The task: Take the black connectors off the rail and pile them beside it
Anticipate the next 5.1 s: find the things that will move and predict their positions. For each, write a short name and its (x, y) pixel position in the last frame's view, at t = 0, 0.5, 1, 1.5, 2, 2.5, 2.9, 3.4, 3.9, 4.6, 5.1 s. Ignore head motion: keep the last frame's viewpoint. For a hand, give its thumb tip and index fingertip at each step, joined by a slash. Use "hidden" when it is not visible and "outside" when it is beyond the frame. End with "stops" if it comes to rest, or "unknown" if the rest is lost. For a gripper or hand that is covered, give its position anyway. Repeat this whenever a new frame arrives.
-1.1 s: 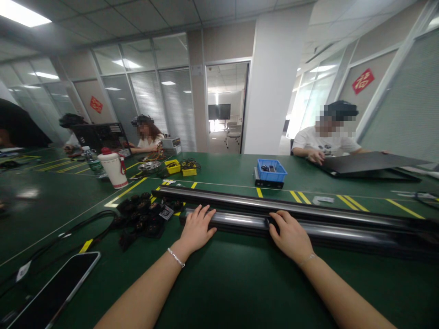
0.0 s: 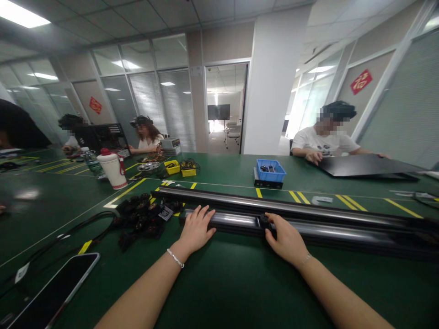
small black connector: (264, 221) (261, 220) (258, 219) (255, 219) (251, 218) (249, 219) (246, 218) (243, 218) (239, 217) (235, 216) (235, 216)
right hand: (269, 229)/(265, 219) (269, 232)/(263, 221) (268, 235)/(259, 219) (267, 237)/(258, 220) (266, 240)/(253, 222) (261, 239)/(251, 220) (259, 241)/(248, 220) (256, 243)/(246, 220) (255, 243)/(243, 220) (250, 244)/(237, 221) (248, 242)/(238, 220)

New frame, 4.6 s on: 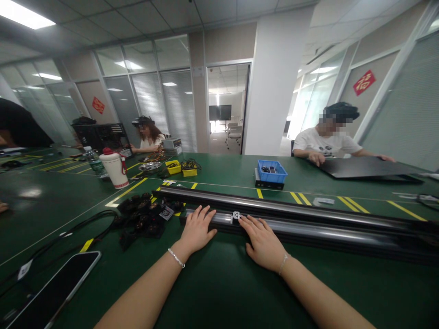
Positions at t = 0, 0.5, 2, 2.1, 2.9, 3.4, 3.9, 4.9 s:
small black connector: (236, 217) (236, 217) (230, 216) (230, 216) (230, 217) (227, 216) (228, 217) (220, 215)
right hand: (251, 245)/(238, 221) (249, 243)/(239, 220) (247, 240)/(233, 219) (247, 241)/(233, 219) (246, 241)/(232, 219) (246, 239)/(230, 218) (236, 234)/(230, 219) (235, 238)/(224, 219)

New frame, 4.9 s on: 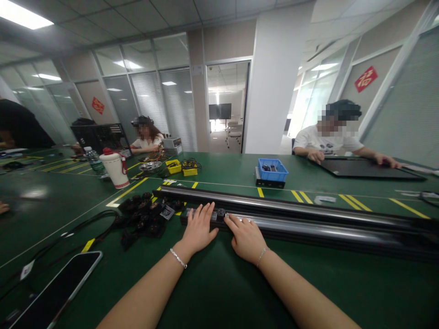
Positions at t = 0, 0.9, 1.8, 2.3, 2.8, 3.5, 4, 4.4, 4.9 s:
small black connector: (221, 215) (220, 214) (212, 213) (205, 212) (195, 212) (186, 210) stops
left hand: (216, 230)/(216, 205) (224, 233)/(228, 215) (214, 232)/(220, 214) (210, 235)/(212, 213) (203, 232)/(203, 211) (195, 228)/(193, 210) (198, 227)/(193, 209) (199, 222)/(192, 207) (198, 221)/(192, 206)
right hand: (236, 237)/(225, 219) (242, 231)/(240, 216) (242, 232)/(241, 219) stops

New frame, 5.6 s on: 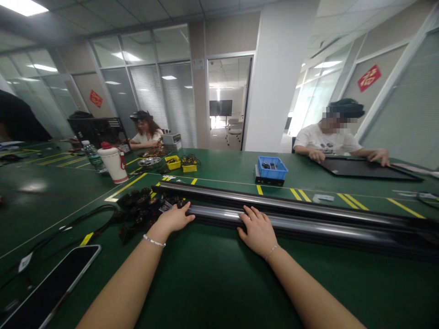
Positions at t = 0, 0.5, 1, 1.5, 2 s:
small black connector: (181, 204) (179, 203) (168, 195) hidden hidden
left hand: (194, 215)/(188, 202) (194, 217)/(187, 202) (183, 205)/(173, 193) (174, 202)/(168, 198) (216, 216)/(216, 206)
right hand: (240, 227)/(240, 216) (240, 227)/(239, 216) (240, 228)/(239, 216) (242, 227)/(239, 218) (238, 231)/(237, 229)

